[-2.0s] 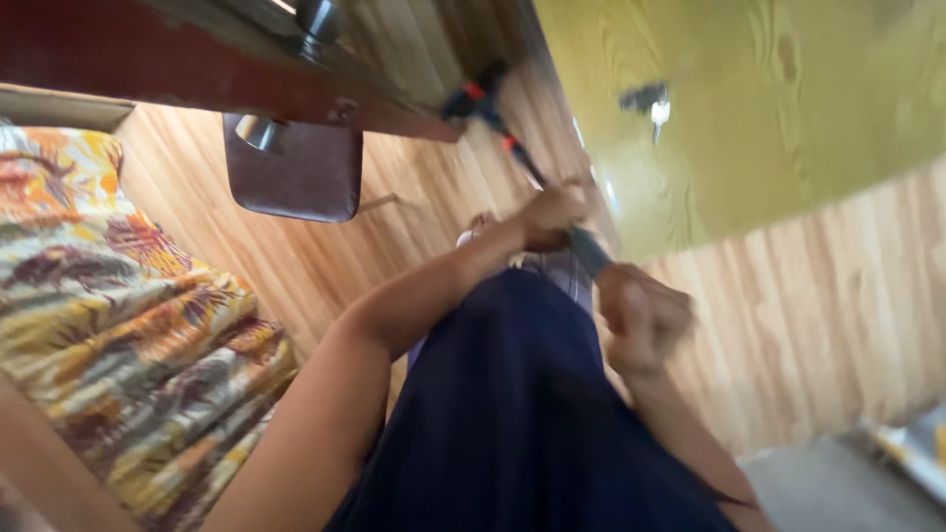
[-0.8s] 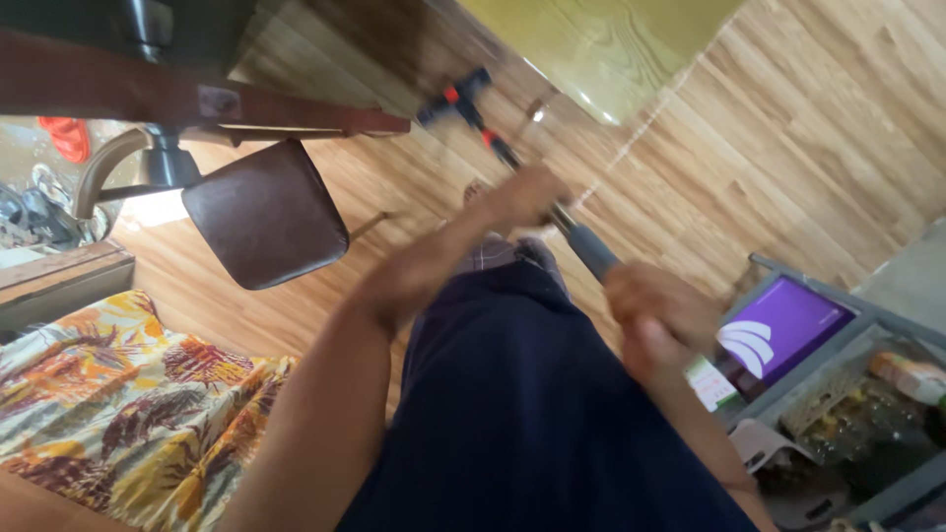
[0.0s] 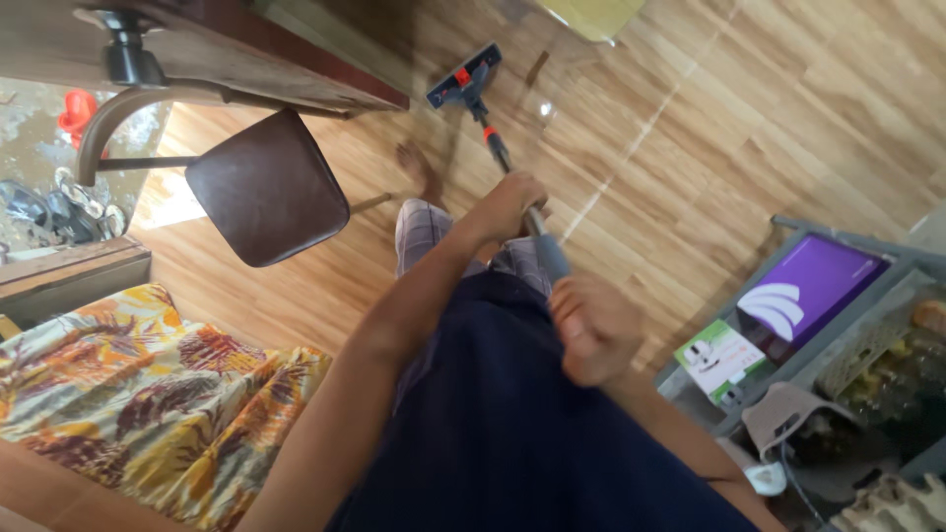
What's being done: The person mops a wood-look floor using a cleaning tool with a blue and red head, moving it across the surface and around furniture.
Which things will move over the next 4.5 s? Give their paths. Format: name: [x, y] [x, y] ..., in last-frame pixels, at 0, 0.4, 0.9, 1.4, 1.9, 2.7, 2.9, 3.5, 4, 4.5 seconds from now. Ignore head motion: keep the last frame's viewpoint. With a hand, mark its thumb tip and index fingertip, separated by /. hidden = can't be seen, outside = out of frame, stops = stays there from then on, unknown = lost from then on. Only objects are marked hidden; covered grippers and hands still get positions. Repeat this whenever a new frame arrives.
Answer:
blue and red sponge mop: [498, 152] [488, 182] [472, 139] [360, 44] [319, 39] [351, 48] [326, 79] [284, 227] [260, 273] [344, 274]
left hand: [545, 217]/[529, 212] [530, 229]/[515, 223] [523, 167]/[505, 164] [361, 160]/[357, 112] [291, 183]/[270, 184] [299, 190]/[282, 198] [279, 228]/[258, 241] [130, 381]/[145, 388] [84, 419]/[110, 418] [212, 463]/[207, 449]
right hand: [567, 316]/[563, 328] [523, 364]/[536, 356] [447, 260]/[462, 265] [351, 127]/[356, 118] [306, 141]/[311, 137] [374, 98]/[378, 90] [350, 137]/[355, 132] [316, 243]/[323, 248] [291, 275]/[295, 274] [364, 296]/[372, 293]

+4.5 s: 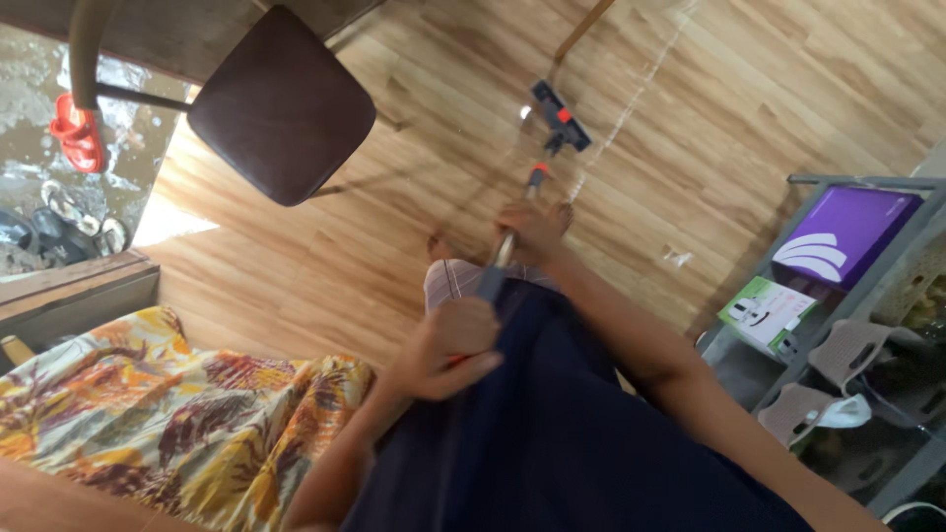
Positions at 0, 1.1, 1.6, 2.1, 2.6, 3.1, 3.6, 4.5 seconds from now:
blue and red sponge mop: [532, 189] [775, 33] [804, 60] [582, 197] [651, 230] [473, 250] [614, 337] [388, 384]
left hand: [497, 366]/[466, 362] [908, 122]/[867, 157] [862, 135]/[843, 165] [560, 334]/[550, 343] [601, 280]/[594, 306] [402, 421]/[429, 422] [506, 396]/[511, 408] [269, 477]/[275, 498]
right hand: [497, 242]/[506, 237] [703, 101]/[708, 96] [727, 118]/[742, 115] [525, 249]/[523, 242] [599, 249]/[609, 247] [414, 277]/[420, 269] [557, 332]/[566, 332] [392, 360]/[401, 360]

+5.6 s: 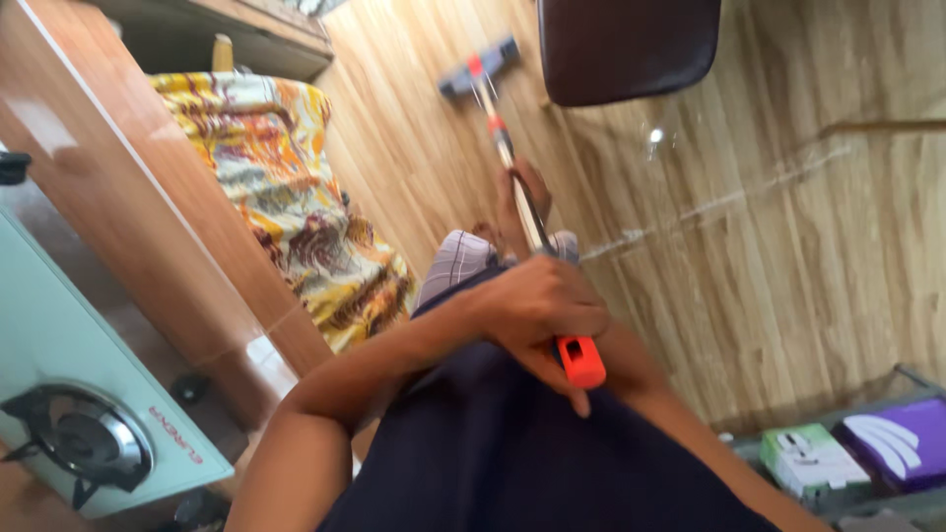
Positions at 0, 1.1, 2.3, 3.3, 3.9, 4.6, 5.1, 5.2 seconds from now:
blue and red sponge mop: [504, 148] outside outside outside outside outside outside outside
left hand: [578, 387]/[570, 335] outside outside outside outside outside outside outside
right hand: [525, 216]/[525, 214] outside outside outside outside outside outside outside

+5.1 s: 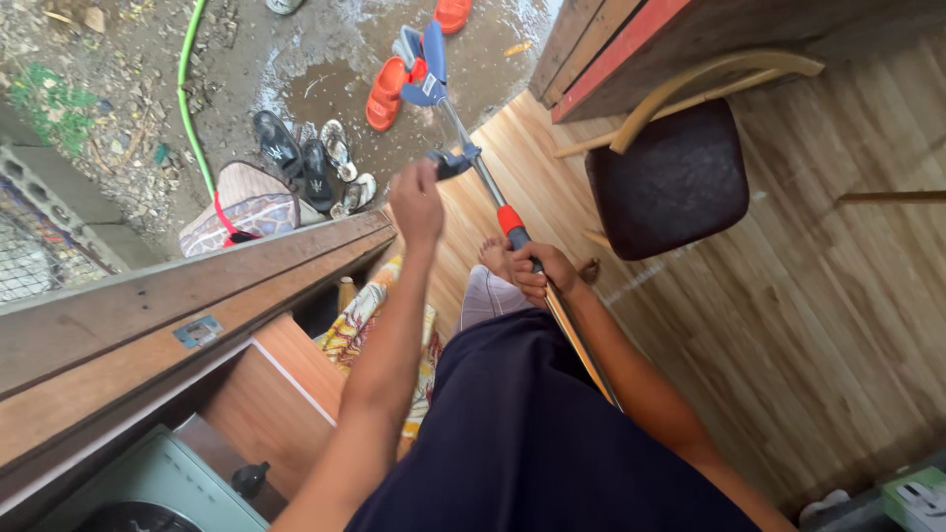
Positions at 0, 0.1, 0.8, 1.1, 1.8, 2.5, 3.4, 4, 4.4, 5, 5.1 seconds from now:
blue and red sponge mop: [517, 235] [510, 236] [508, 245] [508, 244] [505, 253] [524, 298] [515, 243] [514, 249] [518, 272] [541, 299] [558, 316]
left hand: [429, 165]/[429, 173] [460, 189]/[461, 190] [499, 207]/[491, 210] [500, 206]/[492, 206] [497, 213]/[487, 218] [448, 118]/[435, 111] [505, 191]/[487, 189] [500, 196]/[490, 195] [443, 117]/[415, 95] [519, 249]/[507, 236] [537, 270]/[528, 258]
right hand: [519, 253]/[521, 257] [514, 251]/[522, 259] [498, 256]/[503, 271] [500, 262]/[502, 271] [496, 272]/[499, 278] [518, 326]/[516, 315] [504, 254]/[509, 264] [506, 265]/[510, 268] [515, 299]/[512, 290] [538, 312]/[540, 312] [550, 325]/[551, 329]

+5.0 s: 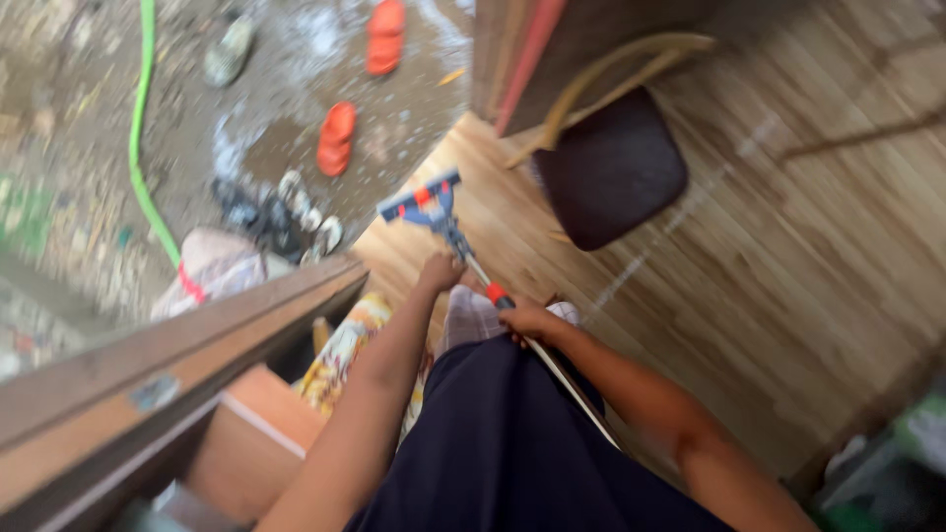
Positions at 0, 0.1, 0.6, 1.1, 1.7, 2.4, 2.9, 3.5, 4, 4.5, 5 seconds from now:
blue and red sponge mop: [503, 303] [523, 316] [643, 422] [832, 408] outside outside outside outside outside outside outside
left hand: [473, 261]/[461, 250] [493, 277]/[484, 267] [600, 353]/[588, 344] [888, 529]/[908, 521] outside outside outside outside outside outside outside
right hand: [500, 315]/[503, 315] [516, 327]/[519, 330] [636, 420]/[631, 427] [800, 418]/[796, 431] outside outside outside outside outside outside outside

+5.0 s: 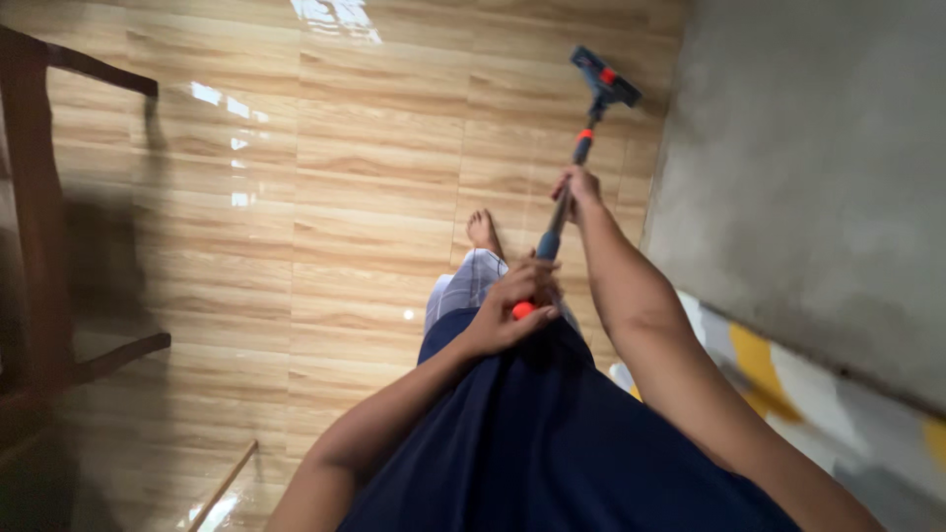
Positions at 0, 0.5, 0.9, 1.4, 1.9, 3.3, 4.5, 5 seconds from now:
blue and red sponge mop: [581, 152] [592, 58] [471, 103] [524, 73] [486, 82] outside outside outside
left hand: [553, 312]/[542, 311] [547, 84]/[558, 117] [479, 44]/[499, 97] [482, 123]/[495, 140] [464, 112]/[475, 119] outside outside outside
right hand: [565, 167]/[563, 176] [589, 95]/[587, 79] [458, 165]/[474, 156] [518, 134]/[519, 124] [501, 129]/[502, 123] outside outside [451, 47]/[441, 44]

